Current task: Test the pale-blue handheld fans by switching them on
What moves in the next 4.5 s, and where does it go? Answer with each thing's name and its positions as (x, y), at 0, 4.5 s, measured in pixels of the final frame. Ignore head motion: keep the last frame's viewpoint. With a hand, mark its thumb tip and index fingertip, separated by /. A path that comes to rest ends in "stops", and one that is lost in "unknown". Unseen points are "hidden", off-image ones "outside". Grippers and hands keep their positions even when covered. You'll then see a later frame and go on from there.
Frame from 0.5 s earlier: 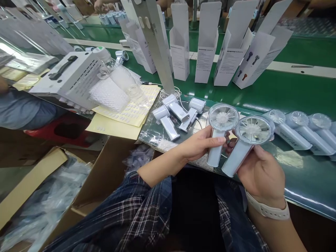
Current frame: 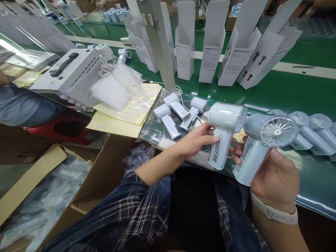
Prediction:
pale-blue handheld fan: (224, 131) (279, 127)
pale-blue handheld fan: (261, 143) (299, 160)
left hand: (223, 138)/(227, 126) (138, 116)/(139, 117)
right hand: (273, 144)/(255, 140) (314, 160)/(282, 148)

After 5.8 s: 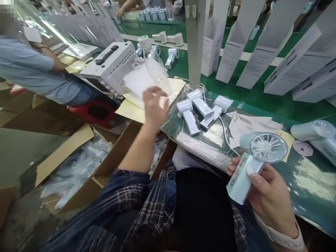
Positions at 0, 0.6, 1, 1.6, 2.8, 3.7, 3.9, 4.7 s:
pale-blue handheld fan: (253, 162) (251, 167) (271, 165) (236, 149) hidden hidden hidden hidden
pale-blue handheld fan: (200, 103) (200, 103) (200, 103) (200, 103) (200, 103) (231, 129) (225, 124) (214, 115)
pale-blue handheld fan: (216, 111) (216, 111) (216, 111) (216, 111) (224, 104) (257, 121) (253, 119) (235, 108)
white charging cable: (226, 137) (226, 137) (226, 137) (226, 137) (226, 137) (249, 166) (235, 170) (207, 164)
clear bubble-wrap bag: (147, 77) (145, 79) (215, 116) (207, 116) hidden hidden hidden hidden
left hand: (167, 99)/(167, 97) (144, 86)/(142, 92) (231, 140)/(228, 142) (225, 130)/(235, 123) (130, 123)/(128, 114) (242, 148)/(240, 137) (236, 142)/(231, 134) (198, 120)/(224, 130)
right hand: (249, 169)/(243, 154) (249, 178)/(242, 162) (269, 171)/(255, 161) (238, 165)/(241, 150) (212, 120)/(215, 110) (261, 148)/(265, 153) (242, 154)/(245, 153) (223, 154)/(218, 169)

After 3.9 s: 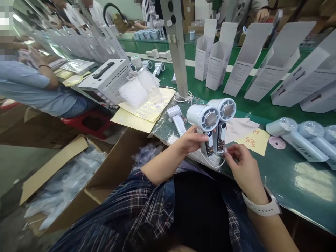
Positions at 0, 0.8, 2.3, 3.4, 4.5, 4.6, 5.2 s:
pale-blue handheld fan: (205, 125) (193, 118) (190, 131) (212, 132) (211, 132) (210, 131) (209, 131)
pale-blue handheld fan: (224, 119) (208, 111) (207, 120) (253, 143) (243, 146) stops
white charging cable: (218, 166) (189, 160) (191, 166) (191, 114) stops
left hand: (210, 138)/(211, 134) (177, 122)/(204, 130) (168, 132)/(198, 140) (216, 154)/(214, 137) (215, 149)/(212, 139) (214, 146)/(211, 138) (215, 143)/(210, 136)
right hand: (224, 151)/(227, 151) (204, 151)/(202, 166) (208, 154)/(207, 169) (237, 156)/(235, 152) (235, 155)/(229, 151) (236, 154)/(229, 150) (239, 154)/(231, 148)

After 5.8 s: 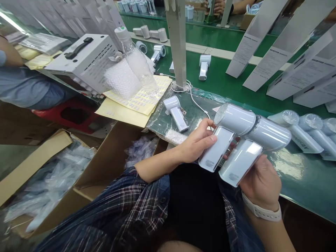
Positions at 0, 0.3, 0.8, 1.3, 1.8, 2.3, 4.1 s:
pale-blue handheld fan: (227, 132) (225, 132) (223, 132) (232, 137) (226, 135) (229, 139) (256, 145)
pale-blue handheld fan: (257, 146) (260, 148) (260, 154) (267, 152) (249, 145) (267, 156) hidden
left hand: (220, 136)/(215, 131) (232, 152)/(229, 136) (220, 136)/(223, 131) (223, 146)/(217, 136) (223, 138)/(214, 133) (227, 159)/(224, 143) (281, 179)/(275, 125)
right hand: (262, 151)/(243, 141) (264, 147)/(242, 137) (273, 153)/(251, 147) (271, 149)/(262, 138) (251, 143)/(238, 141) (238, 158)/(251, 141) (244, 168)/(282, 127)

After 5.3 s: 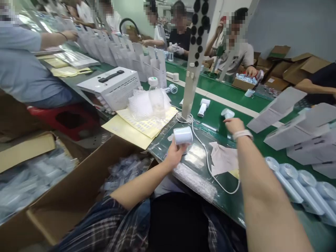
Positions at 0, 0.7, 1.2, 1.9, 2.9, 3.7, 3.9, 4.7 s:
pale-blue handheld fan: (182, 138) (199, 147) (194, 149) (187, 149) (168, 137) (207, 167) (205, 167) (199, 166)
pale-blue handheld fan: (228, 115) (213, 141) (214, 140) (208, 140) (183, 124) (232, 154) (230, 155) (226, 153)
white charging cable: (211, 174) (217, 200) (190, 193) (195, 200) (192, 133) stops
white wiping cloth: (223, 158) (223, 158) (223, 158) (223, 158) (223, 158) (212, 190) (210, 189) (203, 188)
left hand: (189, 143)/(186, 138) (188, 144)/(207, 151) (180, 148)/(201, 157) (172, 147)/(194, 156) (154, 138)/(178, 143) (197, 170)/(221, 174) (195, 166)/(220, 170) (189, 165)/(213, 168)
right hand: (224, 114)/(223, 118) (222, 177)/(223, 182) (197, 190)/(197, 198) (196, 190)/(193, 198) (213, 191)/(215, 197) (207, 176)/(213, 178) (206, 177)/(211, 180) (201, 173)/(207, 179)

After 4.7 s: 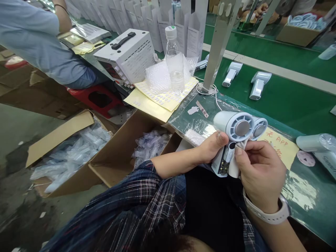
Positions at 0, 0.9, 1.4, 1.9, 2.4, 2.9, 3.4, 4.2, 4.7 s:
pale-blue handheld fan: (229, 138) (228, 135) (225, 135) (221, 134) (236, 124) (239, 130) (237, 128) (235, 129) (234, 129)
pale-blue handheld fan: (258, 129) (255, 128) (253, 125) (249, 118) (268, 145) (276, 149) (272, 149) stops
white wiping cloth: (236, 160) (257, 152) (240, 143) (259, 130) (279, 114) stops
left hand: (223, 133)/(247, 142) (213, 123)/(232, 146) (210, 129)/(235, 139) (211, 139)/(229, 141) (239, 142)/(235, 131) (244, 154)/(235, 136) (241, 152)/(232, 136) (241, 145)/(231, 135) (242, 145)/(232, 135)
right hand: (234, 145)/(240, 151) (274, 143)/(281, 145) (229, 159)/(228, 156) unknown

